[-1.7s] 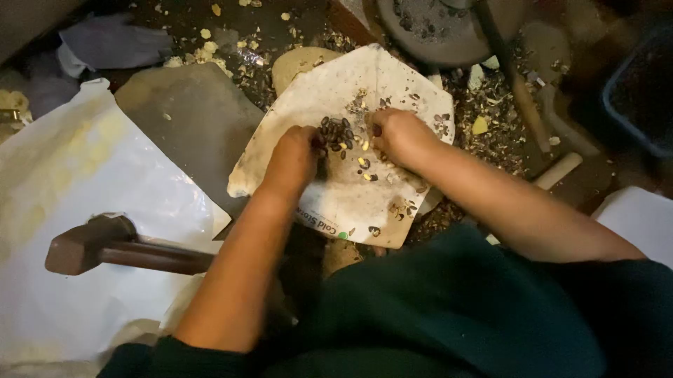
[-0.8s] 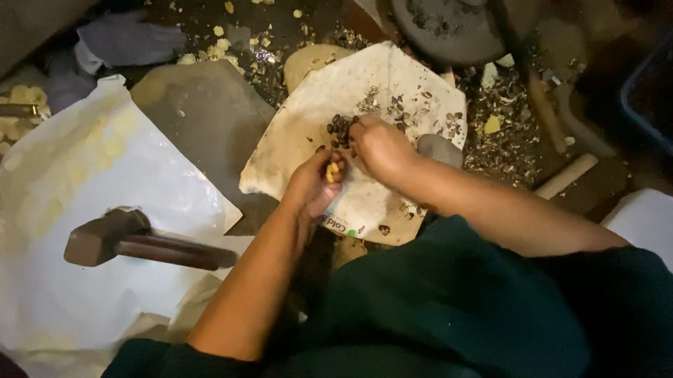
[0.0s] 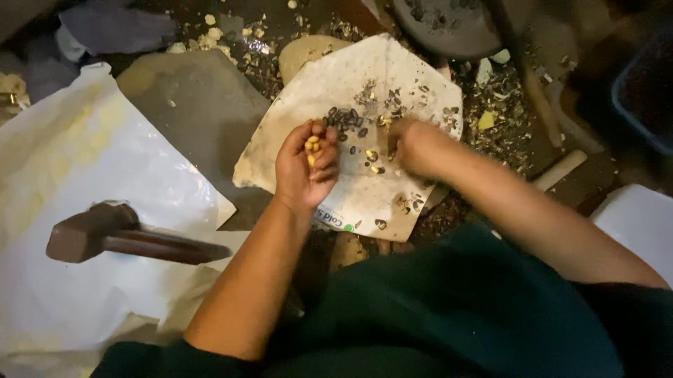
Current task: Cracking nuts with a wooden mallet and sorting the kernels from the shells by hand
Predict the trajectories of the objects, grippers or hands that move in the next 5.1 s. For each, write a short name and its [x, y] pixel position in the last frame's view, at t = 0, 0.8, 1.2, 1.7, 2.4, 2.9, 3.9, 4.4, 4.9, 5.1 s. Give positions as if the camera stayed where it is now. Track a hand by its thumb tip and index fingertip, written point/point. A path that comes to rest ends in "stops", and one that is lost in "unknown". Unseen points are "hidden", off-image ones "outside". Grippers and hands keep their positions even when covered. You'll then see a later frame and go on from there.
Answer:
wooden mallet: [121, 238] [121, 238] [121, 238] [121, 238] [70, 257] [98, 164] [68, 152] [59, 158] [28, 174] outside
handful of yellow kernels: [312, 149] [339, 164] [330, 160] [351, 165] outside hidden hidden hidden hidden hidden
left hand: [308, 121]/[317, 128] [331, 142]/[344, 146] [325, 133]/[336, 138] [341, 142]/[357, 141] outside [100, 148]/[94, 138] [67, 181]/[60, 176] [74, 184]/[67, 181] [54, 202]/[47, 202] [71, 190]/[57, 190]
right hand: [398, 151]/[393, 145] [375, 154]/[369, 148] [392, 151]/[386, 143] [365, 185]/[358, 146] [130, 266]/[139, 223] [141, 172]/[167, 151] [116, 159]/[137, 130] [111, 163]/[124, 128] [89, 174]/[100, 148] [9, 178]/[34, 149]

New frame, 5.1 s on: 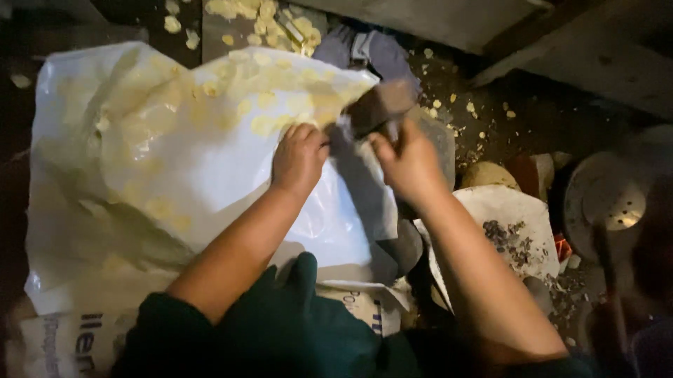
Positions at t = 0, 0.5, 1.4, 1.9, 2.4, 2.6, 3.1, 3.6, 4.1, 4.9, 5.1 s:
wooden mallet: [383, 119] [358, 143] [336, 134] [332, 136] [319, 143] [319, 143] [346, 78] [307, 108] [313, 115] [297, 121] [291, 155]
left hand: [328, 149]/[324, 142] [309, 153]/[314, 145] [295, 163]/[294, 152] [289, 154]/[288, 149] [280, 163]/[276, 154] [268, 158]/[266, 152] [288, 144]/[274, 139] [244, 168]/[245, 161] [280, 161]/[278, 153] [254, 172]/[250, 161] [249, 177]/[249, 164]
right hand: [370, 140]/[390, 137] [353, 163]/[373, 153] [337, 152]/[351, 141] [331, 159]/[346, 147] [323, 166]/[342, 154] [321, 165]/[340, 147] [333, 120]/[360, 113] [306, 133]/[328, 122] [314, 145]/[336, 136] [293, 144]/[317, 132] [299, 175]/[315, 159]

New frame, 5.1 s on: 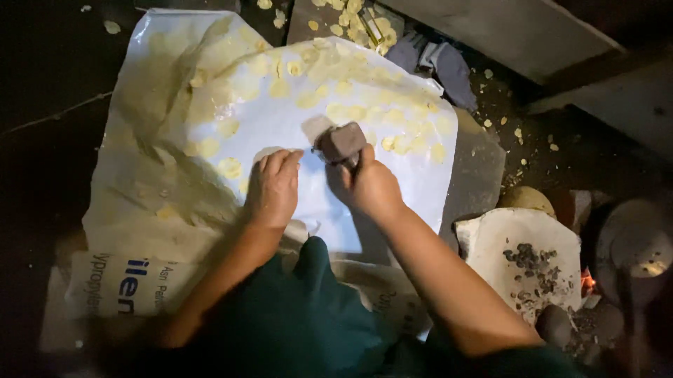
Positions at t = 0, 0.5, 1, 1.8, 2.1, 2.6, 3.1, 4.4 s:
wooden mallet: [346, 151] [400, 71] [342, 124] [330, 123] [324, 136] [404, 235] [487, 223] [467, 153]
white plastic sheet with flattened chips: [271, 147] [271, 147] [271, 147] [271, 147] [271, 147] [271, 147] [298, 155] [306, 157]
left hand: [299, 164]/[303, 152] [324, 137]/[317, 107] [285, 156]/[292, 147] [279, 145]/[283, 131] [284, 146]/[289, 136] [314, 181]/[313, 163] [393, 222]/[401, 183] [306, 148]/[282, 112]
right hand: [346, 172]/[364, 160] [373, 103]/[394, 80] [340, 146]/[358, 133] [331, 148]/[349, 136] [324, 161]/[342, 148] [398, 255]/[418, 250] [463, 235]/[476, 242] [449, 155]/[477, 154]

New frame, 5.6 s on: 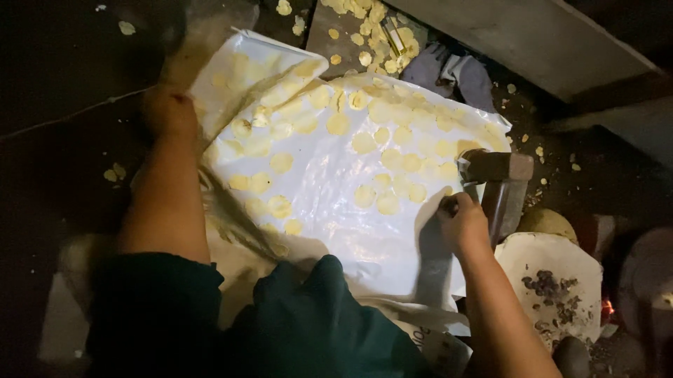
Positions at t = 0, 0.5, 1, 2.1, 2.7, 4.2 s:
round grey stone: [571, 356] [571, 356] [571, 356] [590, 365] [580, 329] [587, 323]
white plastic sheet with flattened chips: [326, 173] [299, 171] [392, 166] stops
left hand: [180, 97]/[182, 94] [119, 95]/[120, 92] [354, 105]/[364, 93] [541, 312]/[550, 310] [544, 305]/[554, 299] [541, 308]/[553, 296]
right hand: [441, 215]/[451, 203] [430, 85]/[438, 75] outside [585, 370]/[593, 356] [577, 341]/[591, 325] [583, 334]/[597, 316]

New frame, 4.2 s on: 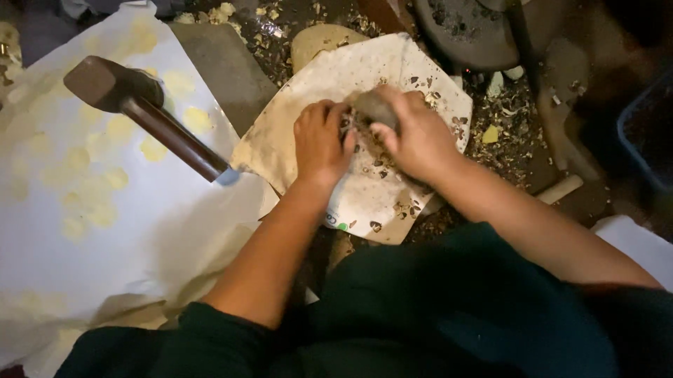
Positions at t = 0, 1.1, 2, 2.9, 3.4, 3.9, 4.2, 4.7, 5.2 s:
round grey stone: [374, 110] [380, 103] [367, 106] [359, 113] [359, 119] [357, 109] [361, 102] [387, 127] [389, 129]
pile of dark roasted nuts: [345, 122] [332, 124] hidden hidden hidden hidden hidden [328, 129] [333, 127]
left hand: [354, 132]/[349, 111] [341, 132]/[339, 119] [342, 132]/[342, 118] [339, 131]/[337, 112] [342, 128]/[335, 122] [340, 135]/[336, 119] [342, 133]/[338, 120] [328, 133]/[330, 120] [337, 132]/[337, 120]
right hand: [376, 127]/[376, 94] [377, 121]/[386, 94] [372, 129]/[372, 99] [360, 129]/[356, 97] [367, 138]/[368, 114] [362, 127]/[357, 96] [361, 121]/[368, 98] [385, 145]/[382, 113] [421, 95]/[438, 76]

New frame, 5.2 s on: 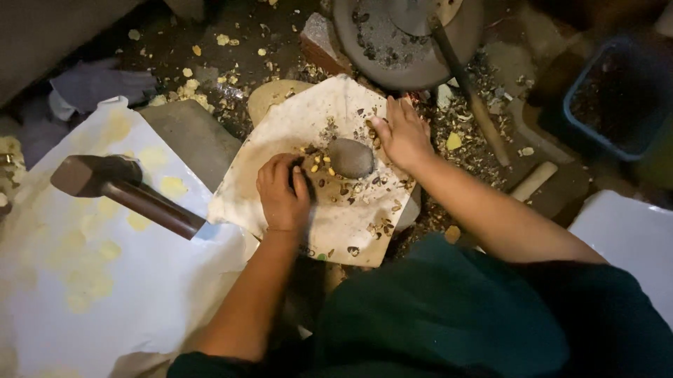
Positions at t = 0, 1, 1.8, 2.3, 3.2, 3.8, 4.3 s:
round grey stone: [349, 158] [387, 144] stops
handful of yellow kernels: [322, 165] [322, 165] [322, 165] [322, 165] [327, 163] [308, 179] [292, 192]
pile of dark roasted nuts: [300, 164] [309, 160] [286, 175] stops
left hand: [301, 169]/[300, 158] [310, 154]/[312, 148] [340, 168]/[344, 156] [351, 181]/[347, 170] [309, 161]/[310, 159] [321, 162]/[315, 159] [291, 164]/[297, 181]
right hand: [374, 121]/[389, 100] [366, 165]/[369, 174] [347, 183]/[358, 184] [350, 160]/[360, 182] [336, 151]/[331, 152] [347, 181]/[342, 172] [333, 164]/[329, 161]

